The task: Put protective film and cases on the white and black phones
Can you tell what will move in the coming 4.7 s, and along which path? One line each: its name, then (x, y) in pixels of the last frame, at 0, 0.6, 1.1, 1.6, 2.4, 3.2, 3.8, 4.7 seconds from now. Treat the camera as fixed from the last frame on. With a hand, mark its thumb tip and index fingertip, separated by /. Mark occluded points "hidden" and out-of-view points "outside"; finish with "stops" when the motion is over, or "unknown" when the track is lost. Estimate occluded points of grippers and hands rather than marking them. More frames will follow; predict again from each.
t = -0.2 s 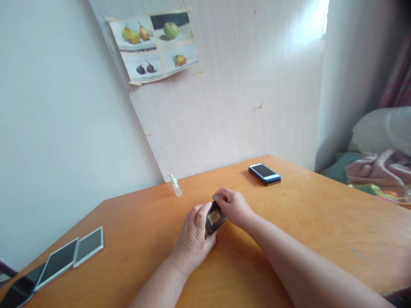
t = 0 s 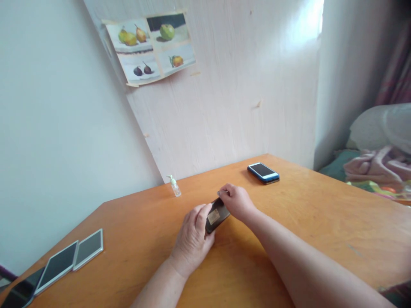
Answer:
dark phone with sticker on back: (217, 215) (221, 210) (219, 211) (211, 212) (211, 213) (209, 213) (208, 214) (197, 209)
small grey cleaning wipe: (222, 193) (231, 187) (230, 191) (214, 207) (221, 197) (220, 200) (221, 203) hidden
left hand: (208, 229)/(212, 206) (207, 229)/(214, 207) (208, 229)/(210, 206) (207, 228)/(204, 207) (209, 230)/(201, 204) (210, 228)/(195, 203) (209, 227)/(196, 205) (186, 208)/(190, 222)
right hand: (220, 194)/(220, 198) (228, 190)/(228, 195) (232, 187)/(231, 192) (218, 208)/(217, 209) (221, 200)/(218, 203) (214, 213)/(210, 207) (216, 213)/(215, 210) (223, 206)/(221, 206)

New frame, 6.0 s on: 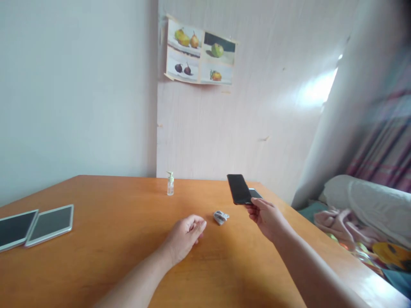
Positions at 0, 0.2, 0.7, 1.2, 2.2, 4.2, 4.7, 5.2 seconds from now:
dark phone with sticker on back: (239, 189) (256, 191) (259, 192) (258, 193) (255, 200) stops
white phone with grey screen: (51, 223) (51, 223) (51, 223) (51, 223) (51, 223) hidden (133, 206) (195, 226)
right hand: (251, 200)/(250, 203) (267, 199)/(268, 201) stops

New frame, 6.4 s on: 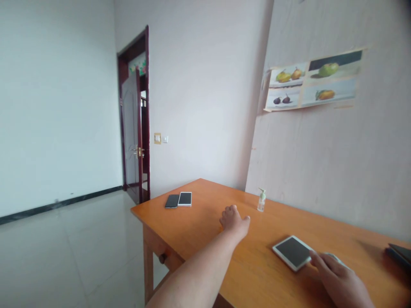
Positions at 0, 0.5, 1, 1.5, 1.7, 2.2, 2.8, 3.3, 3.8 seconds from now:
small grey cleaning wipe: (336, 259) (336, 259) (336, 259) (336, 259) (336, 259) (336, 259) (336, 259) (328, 259) (323, 260)
white phone with black screen: (185, 198) (185, 197) (199, 202) (240, 214) stops
black phone: (172, 201) (172, 202) (185, 202) (221, 208) (226, 209) stops
left hand: (246, 218)/(235, 209) (201, 205)/(191, 199) (211, 211)/(202, 205) (250, 232)/(242, 218) (257, 234)/(246, 219) (267, 213)/(260, 210) (289, 241)/(278, 235) (303, 274)/(284, 243) (302, 260)/(285, 241)

